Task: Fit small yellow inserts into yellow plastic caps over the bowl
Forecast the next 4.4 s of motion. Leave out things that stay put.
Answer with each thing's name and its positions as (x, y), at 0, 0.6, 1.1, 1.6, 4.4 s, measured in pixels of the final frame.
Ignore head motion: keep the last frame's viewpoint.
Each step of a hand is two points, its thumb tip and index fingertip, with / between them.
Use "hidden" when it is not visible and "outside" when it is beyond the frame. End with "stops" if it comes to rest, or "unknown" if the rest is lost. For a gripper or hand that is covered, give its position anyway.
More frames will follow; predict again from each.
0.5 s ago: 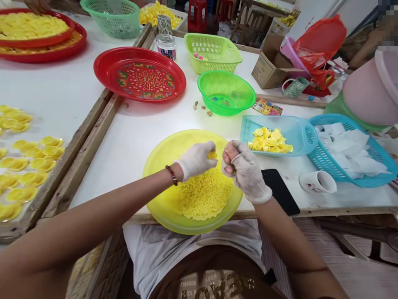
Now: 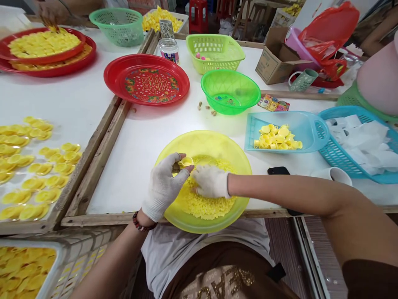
yellow plastic cap: (187, 162) (204, 177) (201, 175) (185, 175) hidden
handful of small yellow inserts: (223, 159) (208, 163) (215, 157) (201, 170) hidden
left hand: (191, 168)/(185, 158) (206, 183)/(205, 177) (201, 179)/(200, 172) (190, 177)/(189, 171) (153, 139)/(152, 142)
right hand: (191, 186)/(194, 177) (201, 140)/(206, 151) (210, 137)/(216, 148) (193, 173)/(197, 172) unknown

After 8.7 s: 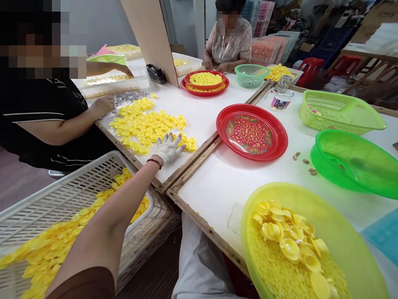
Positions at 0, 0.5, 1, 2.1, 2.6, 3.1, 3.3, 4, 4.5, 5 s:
yellow plastic cap: hidden hidden hidden (292, 221) (302, 245) (308, 253) (310, 256) (297, 244) (164, 163) (164, 165)
handful of small yellow inserts: hidden hidden hidden hidden (379, 266) (365, 258) (375, 253) (367, 249) (363, 257) (368, 249)
left hand: (184, 146)/(180, 135) (195, 139)/(193, 130) (197, 127)/(186, 120) (307, 224)/(294, 217) (322, 259)/(308, 241) unknown

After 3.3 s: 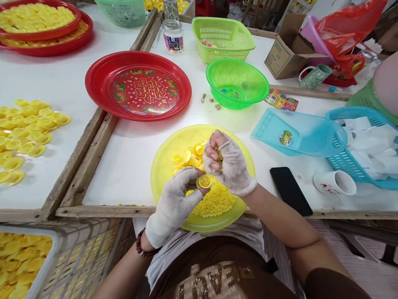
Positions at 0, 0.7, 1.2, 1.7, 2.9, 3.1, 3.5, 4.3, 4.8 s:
yellow plastic cap: (205, 181) (188, 181) (9, 193) (12, 196) stops
yellow plastic cap: hidden hidden hidden hidden (207, 187) (207, 183) (209, 179) (208, 182) (105, 167)
handful of small yellow inserts: (220, 156) (218, 156) (216, 163) (220, 155) (226, 154) (225, 156) (215, 167) (215, 168) (218, 161)
left hand: (207, 187)/(204, 178) (188, 187)/(184, 173) (16, 190)/outside (179, 180)/(181, 177) (207, 194)/(204, 187) (210, 189)/(206, 180) (210, 186)/(205, 180) (211, 188)/(205, 181) (121, 168)/(113, 159)
right hand: (214, 130)/(216, 148) (215, 135)/(218, 150) (206, 141)/(211, 154) (215, 132)/(217, 147) (226, 127)/(223, 144) (225, 129)/(223, 146) (212, 142)/(213, 157) (210, 140)/(211, 155) (212, 140)/(217, 153)

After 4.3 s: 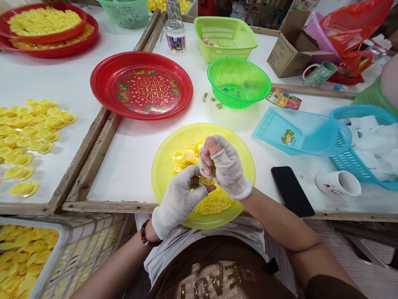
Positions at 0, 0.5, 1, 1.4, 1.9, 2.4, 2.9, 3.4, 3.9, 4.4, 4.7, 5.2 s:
yellow plastic cap: (207, 179) (122, 160) (71, 167) (35, 172) stops
yellow plastic cap: hidden hidden hidden hidden hidden hidden (208, 177) (208, 177) (208, 176) (202, 173) (138, 152) (98, 154)
handful of small yellow inserts: (213, 165) (217, 158) (213, 154) (218, 153) (221, 154) (222, 154) (217, 159) (216, 162) (219, 158) (221, 150) (224, 153) (216, 153)
left hand: (210, 185)/(205, 178) (122, 165)/(115, 155) (57, 152)/(59, 154) (176, 159)/(178, 160) (177, 159)/(175, 161) (182, 162)/(180, 163) (207, 171)/(207, 174) (205, 172)/(206, 176) (205, 172)/(207, 176) (200, 171)/(200, 172) (135, 147)/(137, 149) unknown
right hand: (208, 137)/(210, 152) (210, 137)/(215, 150) (210, 134)/(213, 148) (216, 131)/(217, 146) (219, 130)/(218, 146) (220, 129)/(219, 146) (215, 130)/(215, 147) (215, 135)/(216, 152) (216, 134)/(216, 152) (222, 126)/(221, 144) (219, 132)/(222, 147) (213, 131)/(215, 147)

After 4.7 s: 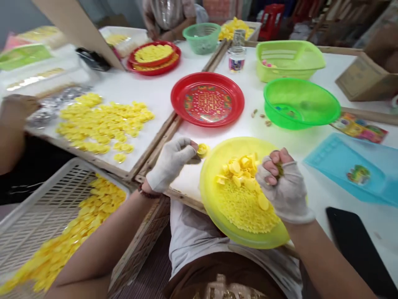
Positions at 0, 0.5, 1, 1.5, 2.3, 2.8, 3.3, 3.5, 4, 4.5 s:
yellow plastic cap: (202, 150) (170, 145) (143, 140) stops
yellow plastic cap: hidden hidden hidden (254, 186) (255, 186) (246, 197) (257, 191) (257, 188) (255, 186) (247, 179)
handful of small yellow inserts: (279, 169) (270, 167) (278, 167) (270, 173) (274, 167) (273, 168) (274, 172) (269, 176) (267, 173) (274, 172)
right hand: (280, 148)/(277, 163) (272, 146)/(269, 161) (286, 144)/(275, 161) (276, 151)/(268, 165) (283, 145)/(273, 161) (278, 147)/(273, 164) (278, 149)/(271, 165) (271, 155)/(265, 170) (273, 155)/(265, 168) (271, 154)/(267, 165)

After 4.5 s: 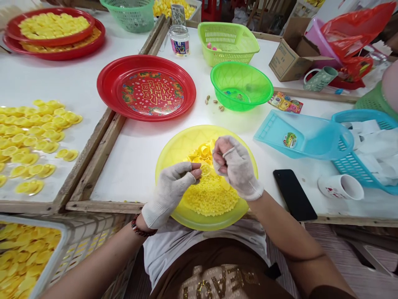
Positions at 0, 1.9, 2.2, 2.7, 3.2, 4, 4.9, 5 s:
yellow plastic cap: (203, 171) hidden (70, 139) stops
yellow plastic cap: hidden hidden hidden (205, 172) (211, 181) (209, 179) (52, 118) (57, 118)
handful of small yellow inserts: (224, 159) hidden hidden (220, 162) (217, 162) (222, 158) (207, 165) (209, 165)
right hand: (218, 142)/(218, 153) (190, 203)/(193, 191) (190, 210)/(195, 207) (212, 142)/(216, 156) (214, 136)/(216, 151) (222, 132)/(220, 149) (201, 148)/(207, 162) (201, 146)/(207, 161)

